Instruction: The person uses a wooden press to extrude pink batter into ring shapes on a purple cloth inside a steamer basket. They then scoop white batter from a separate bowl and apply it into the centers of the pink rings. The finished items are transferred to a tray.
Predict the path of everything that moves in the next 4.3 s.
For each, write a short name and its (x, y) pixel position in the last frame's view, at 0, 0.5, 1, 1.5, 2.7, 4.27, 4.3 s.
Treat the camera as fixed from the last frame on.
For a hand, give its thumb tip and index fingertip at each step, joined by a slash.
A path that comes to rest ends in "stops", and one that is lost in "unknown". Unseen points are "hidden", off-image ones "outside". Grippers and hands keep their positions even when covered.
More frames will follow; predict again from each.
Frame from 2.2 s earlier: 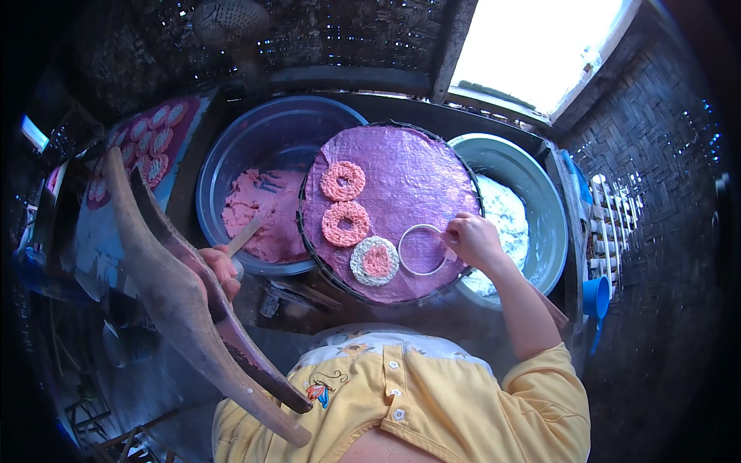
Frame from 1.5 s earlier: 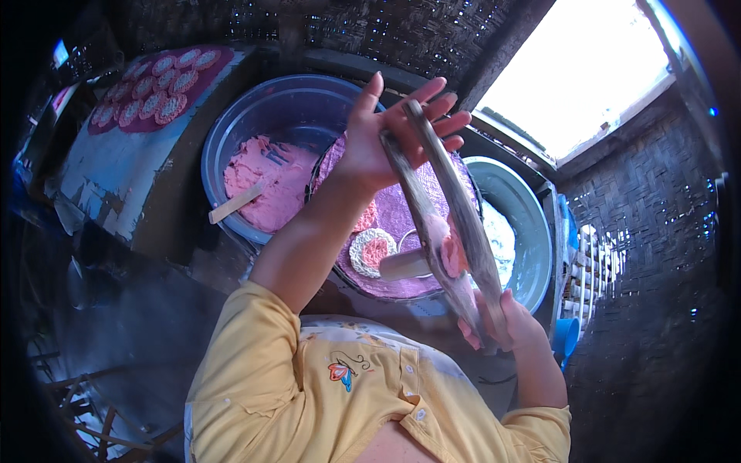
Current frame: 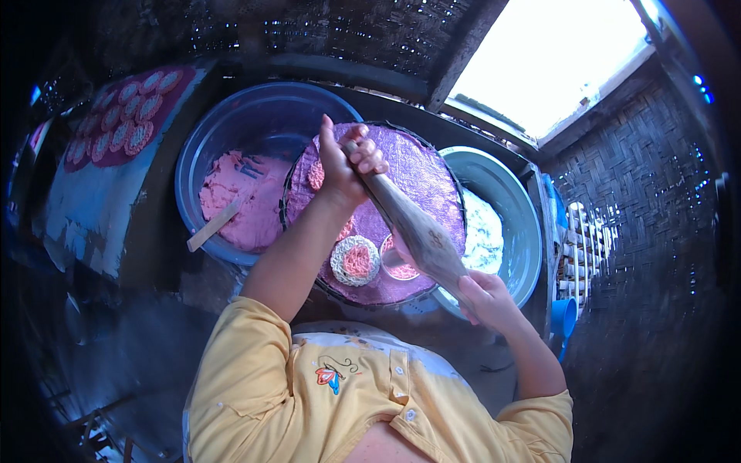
wooden press half with metal barrel: (415, 241) (370, 203) (188, 281) (186, 291) (316, 168) (84, 287) (83, 286)
wooden press half with plunger: (426, 238) (379, 191) (157, 266) (157, 281) (331, 158) (143, 280) (145, 280)
thin ring mold: (402, 257) (400, 255) (398, 253) (402, 252) hidden (377, 218) (377, 218)
left hand: (323, 115)/(364, 129) (387, 209)/(378, 169) (189, 236)/(182, 221) (150, 273)/(165, 258) (337, 230)/(323, 195) (101, 304)/(100, 282) (101, 304)/(99, 283)
right hand: (460, 278)/(460, 299) (438, 251)/(419, 240) (421, 247)/(429, 250) (428, 241)/(433, 246) (307, 195)/(333, 95) (264, 224)/(274, 232) (262, 219)/(272, 231)

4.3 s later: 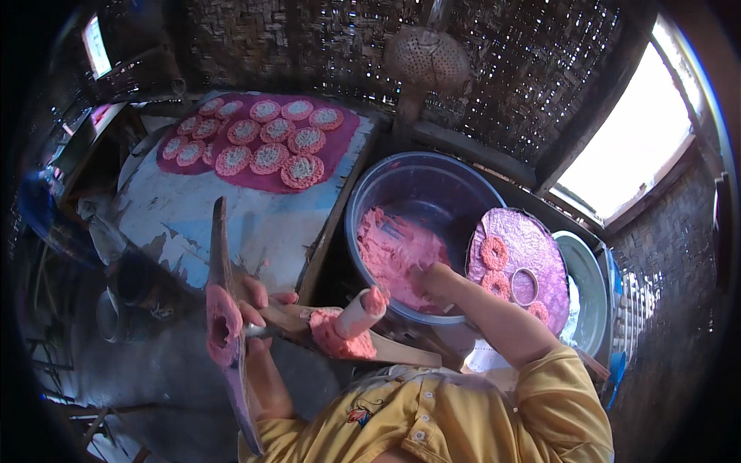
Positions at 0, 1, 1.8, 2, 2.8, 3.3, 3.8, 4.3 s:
wooden press half with metal barrel: (223, 324) (295, 307) (402, 307) (376, 290) (426, 292) (366, 292) (401, 287) (394, 295)
wooden press half with plunger: (340, 331) (360, 334) (415, 348) (404, 341) (413, 343) (412, 351) (397, 346) (413, 352)
wooden spatula for pink batter: hidden (478, 257) (525, 311) (542, 290) (540, 277) (516, 251) (513, 265) (513, 286)
left hand: (255, 351)/(253, 325) (330, 323)/(324, 292) (410, 320)/(403, 281) (401, 311)/(385, 267) (434, 309)/(417, 272) (391, 293)/(393, 277) (404, 306)/(383, 264) (402, 310)/(386, 278)
right hand: (409, 275)/(414, 286) (498, 265)/(479, 275) (504, 339)/(504, 333) (560, 311)/(565, 285) (507, 331)/(504, 312) (540, 274)/(548, 255) (548, 278)/(538, 267) (512, 331)/(507, 316)

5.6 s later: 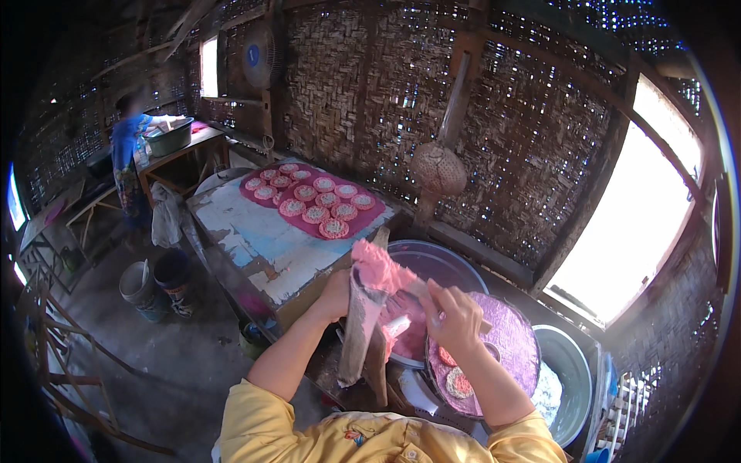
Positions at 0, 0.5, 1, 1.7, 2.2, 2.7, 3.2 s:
wooden press half with metal barrel: (366, 289) (336, 278) (265, 262) (407, 336) (464, 366) (524, 375) (519, 346)
wooden press half with plunger: (380, 341) (357, 340) (353, 324) (494, 345) (505, 372) (586, 358) (551, 334)
wooden spatula for pink batter: (419, 289) (414, 298) (391, 296) (362, 292) stops
left hand: (374, 291)/(374, 275) (356, 294)/(355, 274) (279, 281)/(289, 263) (411, 364)/(425, 338) (468, 383)/(480, 362) (523, 306)/(578, 240) (511, 268)/(523, 257)
right hand: (426, 298)/(432, 284) (423, 307)/(426, 293) (423, 317)/(369, 329) (469, 384)/(511, 330) (479, 414)/(516, 365) (584, 429)/(516, 417) (574, 373)/(528, 383)

